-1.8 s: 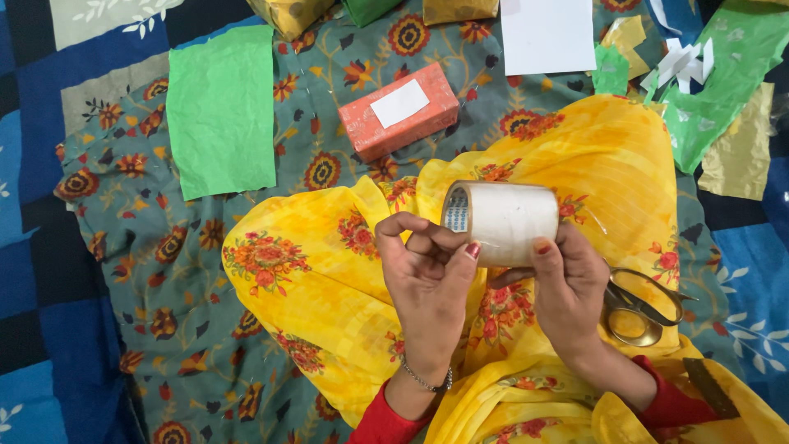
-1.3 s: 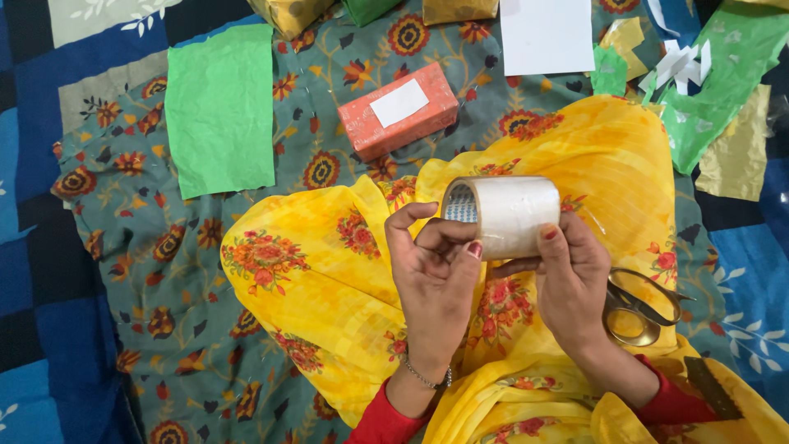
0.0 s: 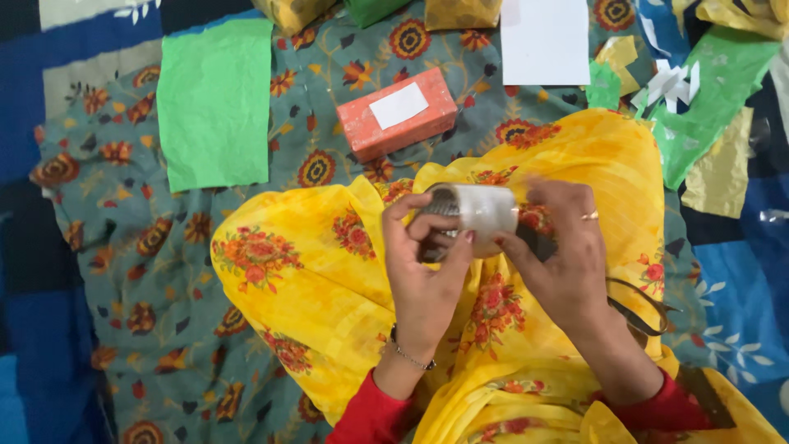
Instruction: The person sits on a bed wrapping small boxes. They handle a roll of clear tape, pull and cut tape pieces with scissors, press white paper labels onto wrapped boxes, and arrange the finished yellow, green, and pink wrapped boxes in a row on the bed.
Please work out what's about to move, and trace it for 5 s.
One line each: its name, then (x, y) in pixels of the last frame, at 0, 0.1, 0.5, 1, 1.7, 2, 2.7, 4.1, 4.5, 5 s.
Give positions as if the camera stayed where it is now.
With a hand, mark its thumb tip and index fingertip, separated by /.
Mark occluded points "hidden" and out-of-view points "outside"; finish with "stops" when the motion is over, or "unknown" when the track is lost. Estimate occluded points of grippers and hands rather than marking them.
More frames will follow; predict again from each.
roll of clear tape: (471, 220) (473, 212) (462, 218) (450, 197) (447, 194) (466, 193) (449, 196) (460, 193) (456, 192) (466, 200)
left hand: (469, 236)/(431, 200) (473, 234)/(447, 197) (472, 231)/(454, 186) (470, 230)/(470, 173) (474, 225)/(467, 169) (471, 217)/(439, 161) (482, 220)/(447, 159) (471, 212)/(431, 135) (489, 213)/(457, 138) (444, 210)/(441, 132)
right hand: (501, 239)/(523, 202) (497, 241)/(497, 211) (502, 213)/(503, 203) (500, 209)/(512, 201) (502, 208)/(507, 200) (516, 199)/(519, 187) (508, 201)/(505, 187) (530, 192)/(523, 172) (518, 191)/(513, 177) (543, 186)/(533, 190)

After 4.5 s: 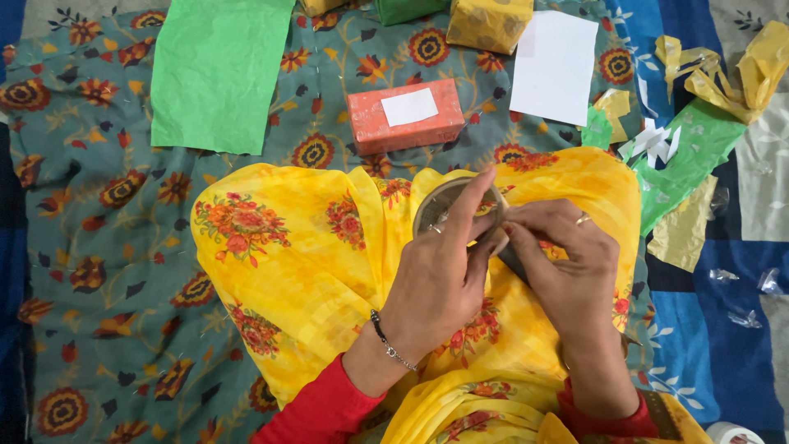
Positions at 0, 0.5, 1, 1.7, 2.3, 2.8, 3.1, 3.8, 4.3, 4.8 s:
roll of clear tape: (461, 217) (460, 227) (455, 245) (441, 252) (434, 249) (442, 280) (443, 265) (454, 288) (464, 293) (473, 300)
large metal scissors: (520, 269) (520, 269) (520, 269) (520, 269) (520, 269) (520, 269) (520, 269) (520, 269) (667, 310) (651, 331)
left hand: (491, 242)/(486, 166) (443, 231)/(462, 158) (418, 215)/(431, 176) (439, 231)/(441, 239) (417, 228)/(421, 235) (479, 253)/(506, 192) (487, 235)/(506, 204) (473, 240)/(534, 227) (525, 231)/(553, 225) (541, 225)/(568, 199)
right hand: (513, 227)/(512, 213) (525, 227)/(515, 229) (572, 217)/(560, 217) (546, 231)/(534, 236) (603, 223)/(594, 225) (606, 225)/(603, 209) (606, 225)/(597, 215) (631, 215)/(615, 197) (587, 385)/(601, 345) (598, 383)/(600, 362)

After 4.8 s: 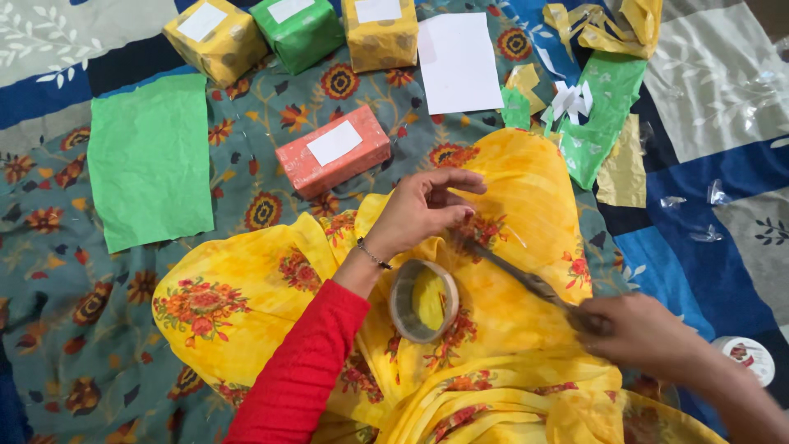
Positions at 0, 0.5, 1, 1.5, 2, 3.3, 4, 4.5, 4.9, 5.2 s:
roll of clear tape: (424, 301) (419, 301) (415, 302) (416, 302) (411, 300) (394, 293) (414, 285) (413, 289) (416, 284) (423, 284)
large metal scissors: (542, 289) (589, 284) (573, 270) (595, 249) (567, 112) (480, 148) (491, 132) (472, 113) (493, 97) (488, 89)
left hand: (464, 211)/(479, 179) (474, 217)/(487, 186) (473, 225)/(491, 191) (464, 216)/(480, 158) (488, 230)/(518, 168) (398, 245)/(401, 207) (414, 273)/(400, 214) (423, 279)/(436, 229) (426, 274)/(450, 213) (433, 275)/(467, 232)
right hand: (580, 339)/(580, 317) (633, 348)/(608, 313) (599, 314)/(593, 296) (621, 308)/(590, 285) (522, 178)/(533, 171) (445, 224)/(467, 206) (454, 192)/(475, 175) (449, 185)/(465, 165) (466, 186)/(462, 141) (481, 173)/(479, 140)

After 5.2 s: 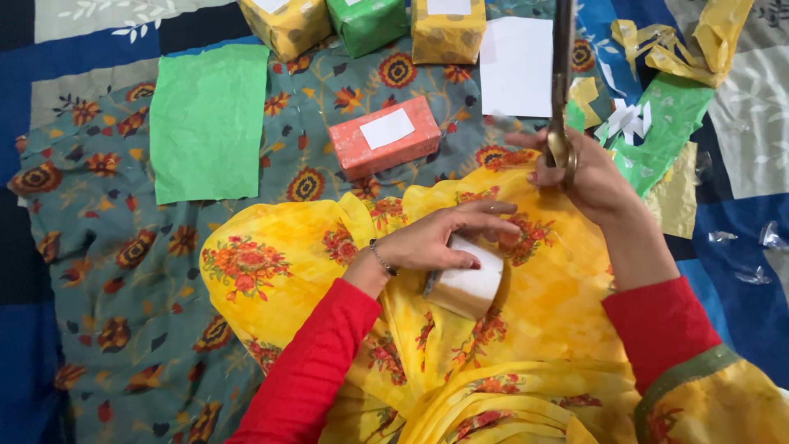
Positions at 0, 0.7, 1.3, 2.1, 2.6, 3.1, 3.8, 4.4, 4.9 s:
roll of clear tape: (465, 277) (444, 285) (451, 283) (453, 284) (450, 281) (452, 282) (450, 283) (451, 296) (451, 296)
large metal scissors: (558, 92) (585, 206) (732, 218) (638, 217) (609, 291) (593, 276) (563, 256) (560, 251) (591, 232)
strip of clear tape: hidden hidden hidden hidden hidden hidden hidden (461, 218) (425, 143)
left hand: (475, 270)/(518, 231) (451, 265)/(474, 203) (458, 266)/(478, 200) (460, 269)/(476, 200) (458, 273)/(471, 200) (459, 273)/(476, 204) (458, 276)/(475, 204) (460, 268)/(472, 192) (431, 202)/(430, 153)
right hand: (537, 176)/(540, 143) (600, 244)/(596, 240) (671, 268)/(681, 273) (609, 270)/(612, 268) (637, 366)/(644, 328) (624, 329)/(625, 301) (583, 293)/(594, 274) (594, 290)/(604, 276) (613, 295)/(622, 260)

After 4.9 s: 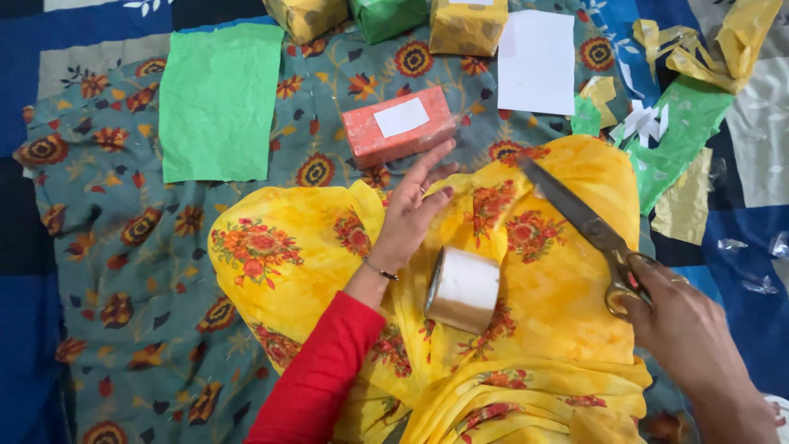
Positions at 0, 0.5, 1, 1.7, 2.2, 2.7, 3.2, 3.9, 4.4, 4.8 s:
roll of clear tape: (464, 290) (466, 289) (534, 119) (597, 92) stops
large metal scissors: (602, 234) (582, 220) stops
strip of clear tape: (445, 136) (420, 124) (425, 142) (438, 158) (450, 160) (443, 147) (423, 132) (371, 122) (374, 124) (397, 110)
left hand: (447, 195)/(449, 146) (422, 176)/(433, 149) (408, 142)/(424, 131) (411, 163)/(430, 160) (415, 162)/(429, 156) (398, 142)/(394, 133) (386, 134)/(386, 125) (356, 116)/(354, 111) (360, 119)/(359, 117) (375, 127)/(379, 125)
right hand: (622, 297)/(632, 263) (478, 294)/(489, 222) (558, 115)/(548, 89) (448, 119)/(432, 130) (468, 135)/(471, 124) (493, 123)/(489, 116) (474, 124)/(460, 94) (392, 172)/(394, 126) (410, 133)/(411, 94) (426, 111)/(425, 105)

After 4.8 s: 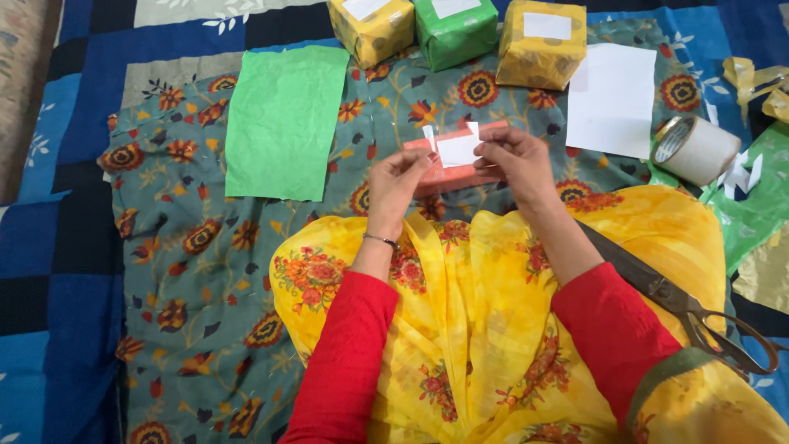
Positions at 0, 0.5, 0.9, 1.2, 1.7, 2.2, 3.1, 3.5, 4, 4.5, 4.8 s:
strip of clear tape: (452, 142) (473, 148) (475, 145) (474, 145) (475, 145) (472, 147) (468, 154) (469, 154) (468, 157) stops
left hand: (428, 159)/(432, 156) (435, 153)/(439, 151) (441, 154)/(440, 149) (441, 153)/(441, 151) (442, 150)/(442, 154) (446, 145)/(436, 145) (444, 153)/(434, 156) (445, 155)/(432, 160) (442, 158)/(430, 162) (443, 161)/(430, 165) (440, 164)/(410, 153)
right hand: (483, 145)/(482, 137) (506, 132)/(504, 133) (507, 135)/(508, 125) (508, 134)/(509, 127) (510, 133)/(508, 129) (506, 136)/(506, 130) (500, 141)/(504, 142) (502, 143)/(502, 140) (499, 145)/(502, 141) (490, 149)/(500, 141) (492, 157)/(512, 147)

